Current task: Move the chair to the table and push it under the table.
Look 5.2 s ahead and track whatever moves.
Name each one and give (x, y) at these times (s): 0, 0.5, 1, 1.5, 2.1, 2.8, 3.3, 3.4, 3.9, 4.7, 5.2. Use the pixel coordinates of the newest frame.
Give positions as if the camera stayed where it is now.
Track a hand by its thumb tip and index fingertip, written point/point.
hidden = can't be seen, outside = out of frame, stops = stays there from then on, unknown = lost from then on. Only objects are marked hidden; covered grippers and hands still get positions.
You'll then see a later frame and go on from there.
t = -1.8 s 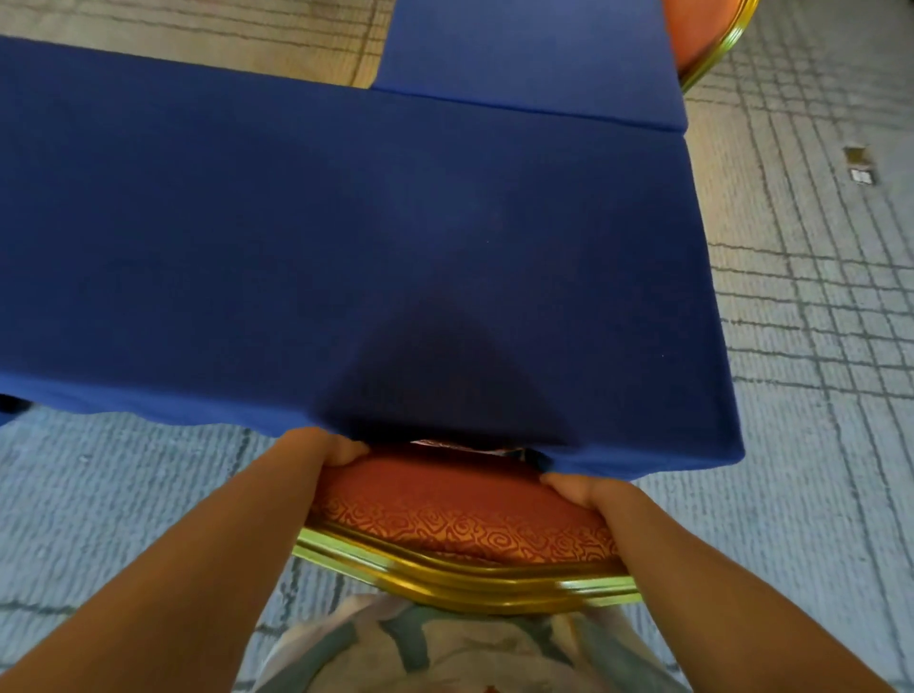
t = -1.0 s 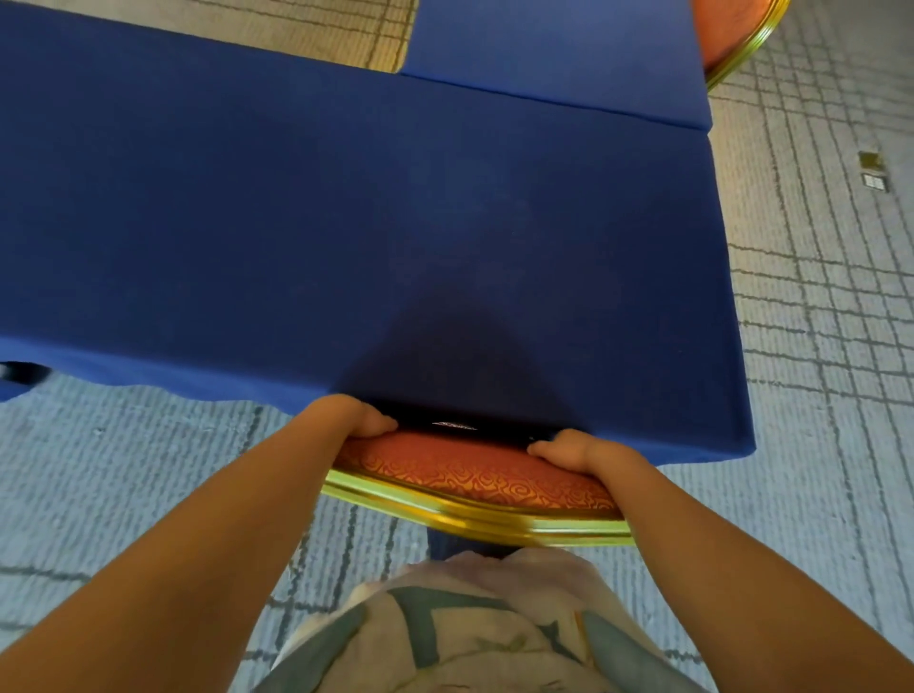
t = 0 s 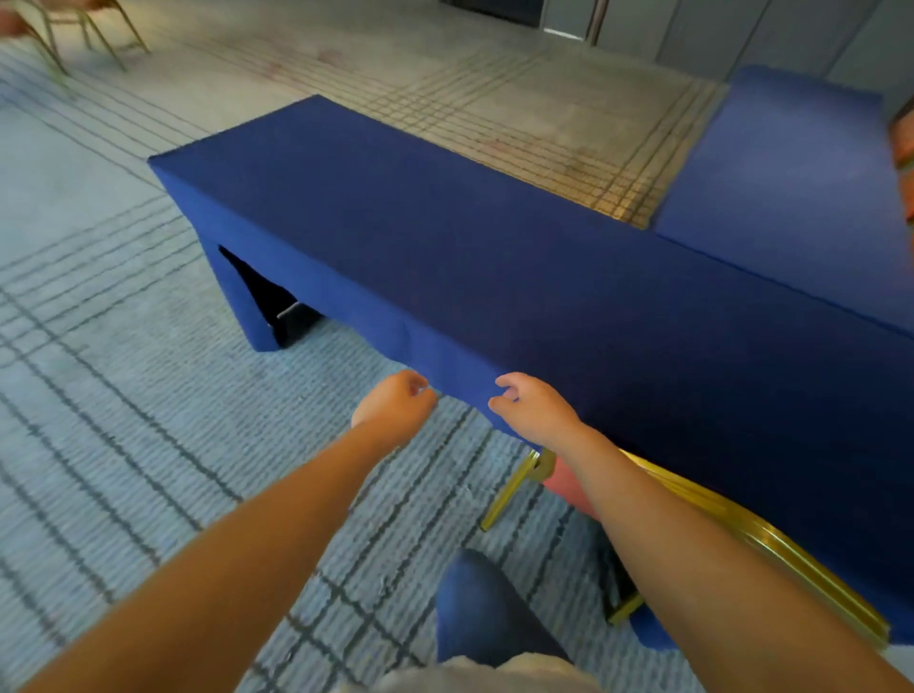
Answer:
left hand: (428, 392)/(424, 385) (224, 292)/(212, 293) (25, 239)/(15, 251) outside outside outside outside outside outside outside outside
right hand: (490, 398)/(497, 378) (275, 273)/(284, 264) (91, 198)/(99, 194) outside outside outside outside outside outside outside outside

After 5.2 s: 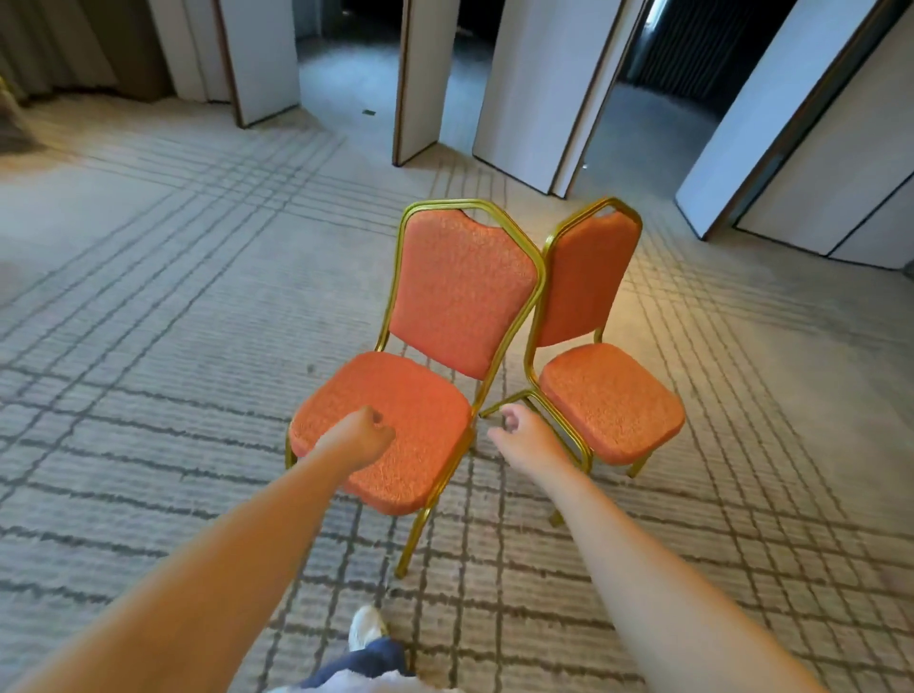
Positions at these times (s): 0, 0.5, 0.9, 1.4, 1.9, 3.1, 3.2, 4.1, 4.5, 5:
orange banquet chair with gold frame: (417, 379) (417, 379) (417, 379) (417, 379) (410, 393) (402, 402) (403, 403) (391, 356) (390, 312) (403, 309)
left hand: (392, 425)/(374, 414) (362, 345)/(349, 352) (356, 366)/(346, 383) (347, 408)/(334, 422) (339, 437)/(320, 457) (330, 446)/(333, 461) (330, 445)/(332, 461) (310, 398)/(314, 421) (301, 345)/(307, 387) (322, 343)/(325, 401)
right hand: (488, 422)/(499, 402) (435, 329)/(436, 323) (420, 326)/(414, 326) (413, 360)/(405, 359) (415, 368)/(412, 359) (399, 355)/(404, 375) (399, 355)/(405, 377) (384, 304)/(395, 332) (376, 249)/(388, 284) (380, 254)/(388, 281)

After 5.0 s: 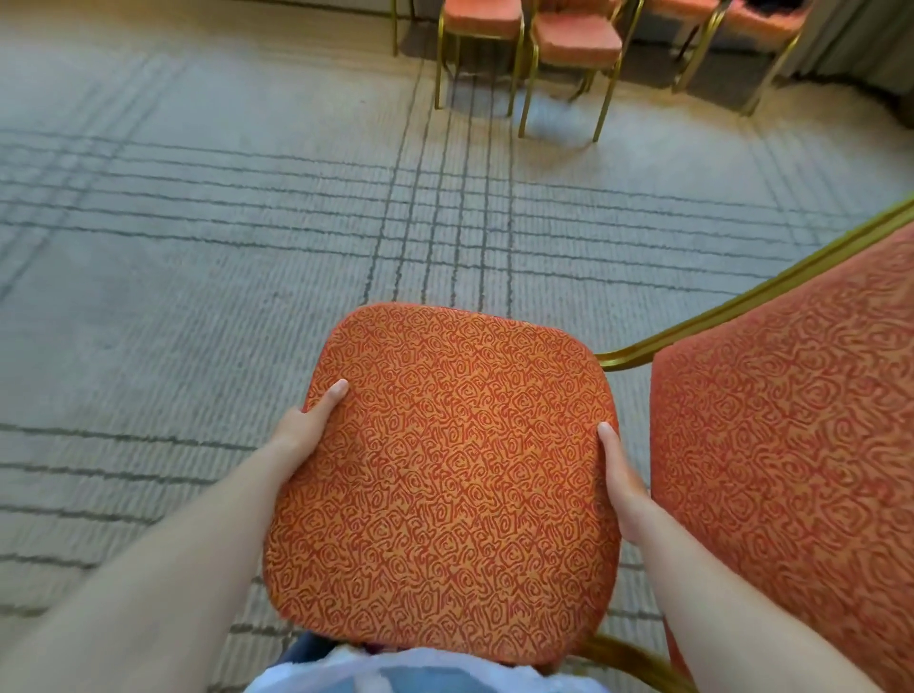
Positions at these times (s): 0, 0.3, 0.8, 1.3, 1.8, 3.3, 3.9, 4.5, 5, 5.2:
orange banquet chair with gold frame: (521, 486) (508, 470) (442, 401) (294, 288) (217, 170) outside outside outside outside outside
left hand: (348, 378)/(329, 409) (321, 370)/(306, 405) (256, 330)/(258, 378) (86, 252)/(103, 297) (28, 170)/(59, 221) outside outside outside outside outside
right hand: (596, 424)/(585, 453) (583, 400)/(566, 436) (504, 331)/(508, 371) (346, 215)/(364, 257) (244, 100)/(280, 158) outside outside outside outside outside

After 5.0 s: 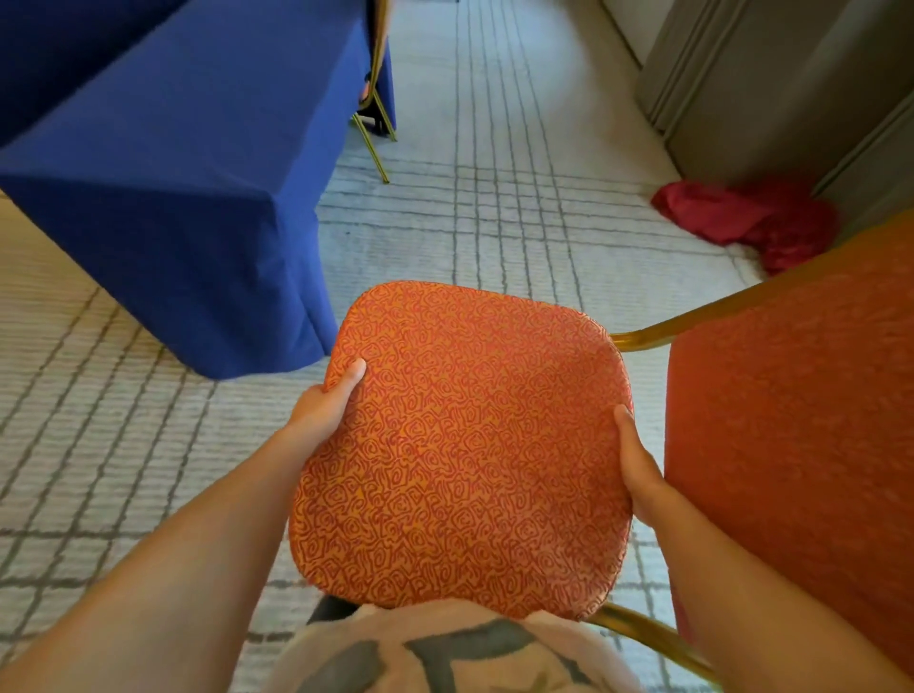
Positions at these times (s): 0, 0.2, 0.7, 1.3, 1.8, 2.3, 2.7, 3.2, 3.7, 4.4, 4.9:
orange banquet chair with gold frame: (536, 457) (526, 385) (501, 215) (496, 126) (474, 87) (452, 62) (446, 103) (441, 130) (439, 134) (443, 143) (444, 142)
left hand: (359, 358)/(353, 389) (375, 288)/(368, 317) (379, 120)/(367, 160) (400, 63)/(393, 103) (395, 23)/(387, 62) (382, 1)/(378, 35) (382, 63)/(380, 79) (386, 92)/(382, 112) (387, 95)/(383, 117) (388, 105)/(385, 124) (391, 113)/(379, 125)
right hand: (619, 396)/(594, 426) (596, 324)/(577, 365) (553, 150)/(541, 196) (530, 53)/(523, 112) (502, 26)/(500, 82) (477, 27)/(474, 57) (470, 76)/(468, 97) (464, 109)/(461, 122) (462, 116)/(458, 124) (466, 125)/(461, 135) (457, 123)/(465, 137)

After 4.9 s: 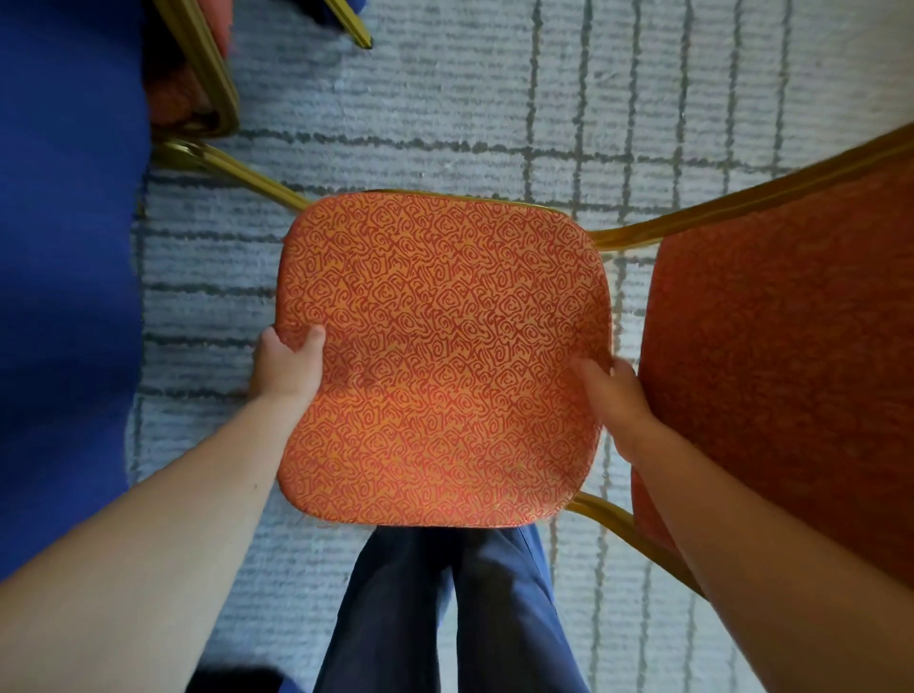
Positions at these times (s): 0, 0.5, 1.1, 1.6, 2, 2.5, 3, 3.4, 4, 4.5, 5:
orange banquet chair with gold frame: (514, 364) (580, 371) (580, 371) (580, 371) (580, 371) (580, 371) (580, 371) (623, 366) (623, 364) (555, 388) (395, 377)
left hand: (323, 320)/(294, 333) (420, 381)/(407, 408) outside unknown
right hand: (569, 357)/(585, 359) (613, 436)/(625, 393) outside unknown

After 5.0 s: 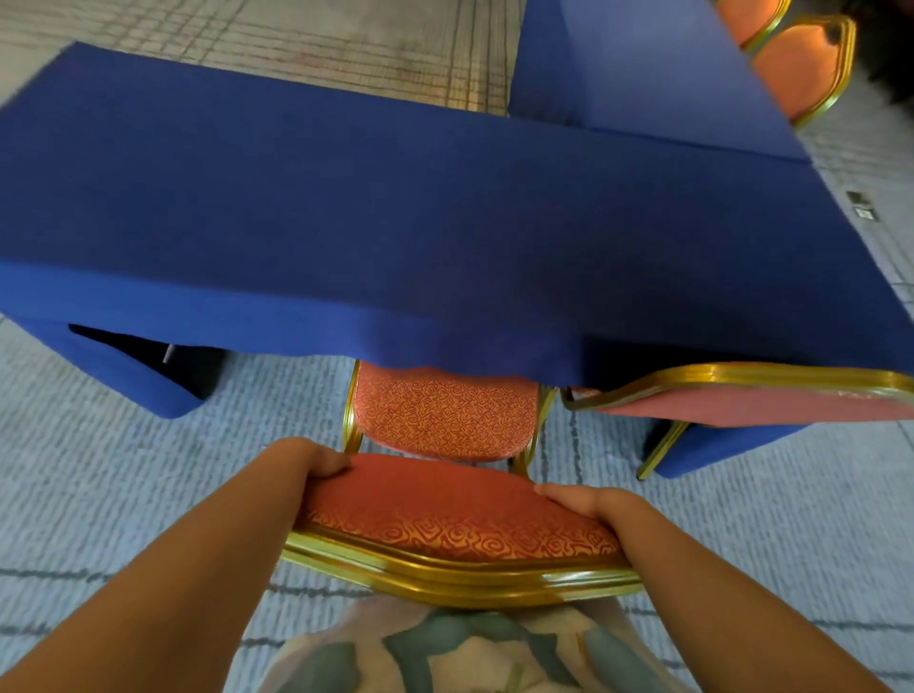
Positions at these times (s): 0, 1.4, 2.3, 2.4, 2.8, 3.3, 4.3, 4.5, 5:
orange banquet chair with gold frame: (454, 483) (496, 392) (458, 388) (458, 388) (458, 388) hidden hidden hidden hidden
left hand: (354, 457)/(320, 481) (412, 335)/(388, 341) (308, 342)/(312, 343) (255, 366)/(260, 385) outside outside outside outside outside
right hand: (530, 482)/(540, 522) (555, 363)/(566, 379) (412, 307)/(408, 296) (368, 318)/(365, 297) (58, 405)/(68, 359) outside outside outside outside

